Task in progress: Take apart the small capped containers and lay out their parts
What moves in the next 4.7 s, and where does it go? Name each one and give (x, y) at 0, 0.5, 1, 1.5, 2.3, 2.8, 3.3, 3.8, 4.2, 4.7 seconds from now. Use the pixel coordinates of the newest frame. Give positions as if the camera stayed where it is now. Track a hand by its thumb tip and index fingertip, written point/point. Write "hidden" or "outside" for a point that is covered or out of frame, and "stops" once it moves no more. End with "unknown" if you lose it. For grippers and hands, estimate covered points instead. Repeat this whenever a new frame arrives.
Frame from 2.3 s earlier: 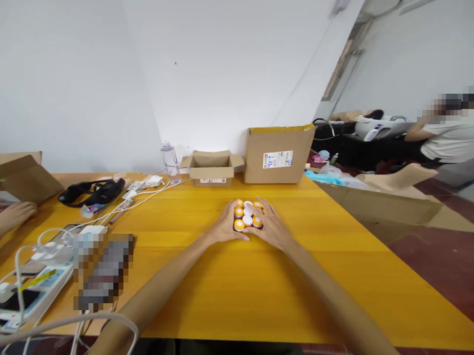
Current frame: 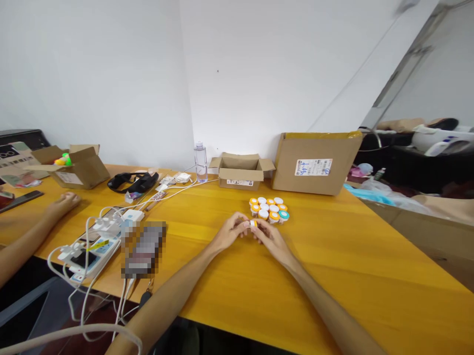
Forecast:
small clear plastic cup: (248, 225) (248, 223) (248, 225) (249, 224) (248, 224) (247, 223) (246, 223) (244, 222) (226, 208) (203, 202)
left hand: (250, 222)/(248, 224) (251, 221)/(249, 224) (250, 221)/(243, 231) (251, 222)/(248, 227) (251, 224)/(249, 225) (252, 226)/(250, 224) (252, 226)/(249, 225) (249, 221)/(244, 228) (229, 207)/(226, 210) (203, 202)/(201, 201)

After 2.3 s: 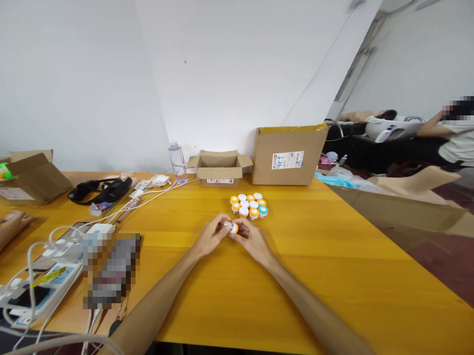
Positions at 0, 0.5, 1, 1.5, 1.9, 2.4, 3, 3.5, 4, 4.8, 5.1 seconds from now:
orange container cap: (236, 229) (235, 228) (235, 229) (234, 230) (235, 227) (235, 228) (236, 228) (235, 230) (234, 231) (231, 234) (228, 235)
small clear plastic cup: (228, 226) (227, 225) (226, 226) (223, 225) (206, 212) (182, 206) (183, 201) stops
small white plastic basket flap: hidden hidden hidden hidden (227, 224) (228, 224) (228, 224) (226, 227) (226, 227) (219, 216) (223, 218)
white plastic holder stem: hidden hidden hidden hidden (229, 225) (229, 226) (229, 225) (228, 228) (227, 228) (221, 216) (224, 219)
left hand: (231, 225)/(231, 225) (232, 227)/(231, 225) (233, 227)/(231, 225) (229, 222)/(225, 229) (209, 209)/(207, 213) (183, 206)/(181, 205) (208, 210)/(205, 211) (230, 230)/(228, 230) (233, 230)/(232, 232) (223, 217)/(224, 214) (228, 222)/(227, 217)

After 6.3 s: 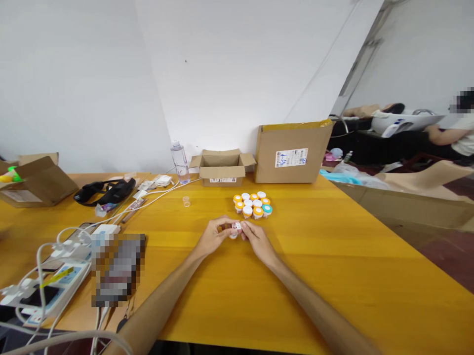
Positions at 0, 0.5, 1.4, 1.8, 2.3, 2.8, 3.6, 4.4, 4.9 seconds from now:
small white plastic basket flap: (236, 226) (220, 214) (194, 210) stops
small white plastic basket flap: hidden (237, 223) (233, 223) (233, 225) (233, 225) (234, 226) (231, 224) (184, 210) (185, 211)
left hand: (239, 229)/(240, 226) (221, 215)/(223, 214) (233, 224)/(234, 222) (237, 227)/(235, 225) (238, 229)/(236, 227) (238, 231)/(236, 229) (236, 228)/(234, 228) (185, 211)/(188, 211) (218, 218)/(221, 215)
right hand: (240, 222)/(241, 237) (240, 220)/(239, 234) (235, 225)/(233, 226) (234, 225)/(232, 224) (235, 225)/(233, 235) (235, 224)/(240, 238) (236, 224)/(237, 239) (235, 224)/(232, 231) (236, 223)/(233, 233)

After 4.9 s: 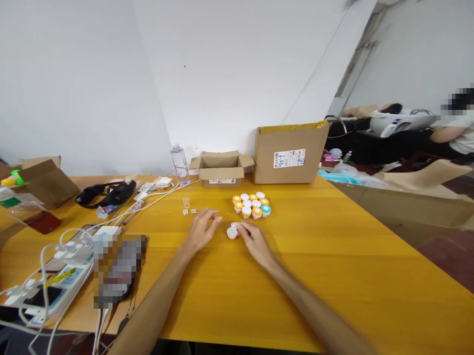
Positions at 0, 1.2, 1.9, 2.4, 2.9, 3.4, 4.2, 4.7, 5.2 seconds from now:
round white cap insert: (232, 233) (232, 232) (231, 232) (231, 232) (231, 232) (232, 231) (230, 230) (230, 231) (224, 220)
white plastic holder stem: (233, 225) (199, 214) (191, 211) stops
left hand: (218, 219)/(220, 216) (199, 216)/(201, 214) (192, 212)/(191, 209) (193, 212)/(191, 212) (188, 213)/(188, 211) (183, 214)/(186, 208) (232, 233)/(233, 234) (232, 235)/(234, 233) (225, 222)/(225, 220)
right hand: (235, 223)/(232, 234) (234, 231)/(230, 230) (228, 236)/(226, 232) (230, 238)/(225, 231) (230, 237)/(225, 229) (230, 238)/(224, 229) (231, 239)/(228, 221) stops

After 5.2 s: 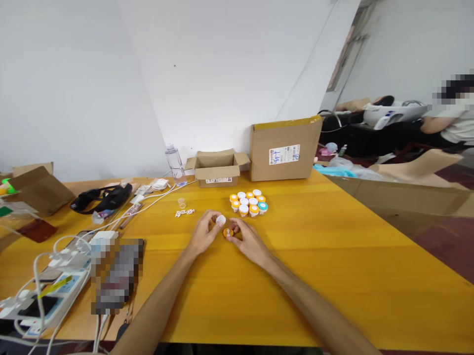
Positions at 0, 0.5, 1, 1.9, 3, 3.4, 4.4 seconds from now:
round white cap insert: (221, 220) (199, 215) (195, 212) stops
left hand: (222, 221)/(222, 220) (199, 216)/(201, 216) (195, 214)/(195, 213) (224, 232)/(230, 237) (221, 235)/(224, 238) (220, 236)/(223, 238) (218, 239)/(222, 239)
right hand: (228, 237)/(225, 224) (229, 237)/(228, 232) (229, 237)/(228, 234) (228, 237)/(228, 232) (227, 240)/(222, 231) stops

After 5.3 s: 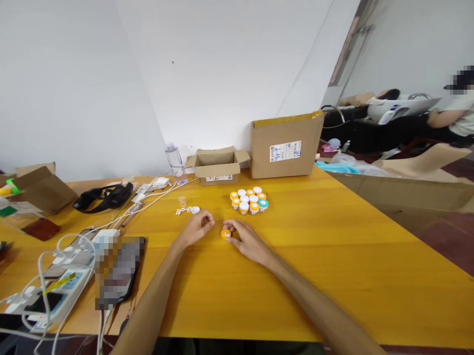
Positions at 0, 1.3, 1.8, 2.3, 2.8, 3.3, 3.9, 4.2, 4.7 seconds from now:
tiny white gear: (213, 223) (187, 215) stops
tiny white gear: (228, 235) hidden hidden hidden hidden hidden (197, 214) (191, 216) (189, 215)
left hand: (212, 222)/(211, 225) (223, 233)/(226, 237) (224, 233)/(227, 234) (227, 237)/(227, 235) (227, 237)/(228, 235) (226, 236)/(228, 234) (227, 235)/(230, 235) (228, 235)/(229, 237) (221, 225)/(224, 228)
right hand: (229, 239)/(220, 228) (228, 238)/(222, 228) (227, 236)/(227, 235) (228, 233)/(228, 236) (232, 231)/(229, 235) (230, 226)/(230, 230) (199, 217)/(197, 218) (195, 213)/(192, 216) (221, 219)/(217, 218)

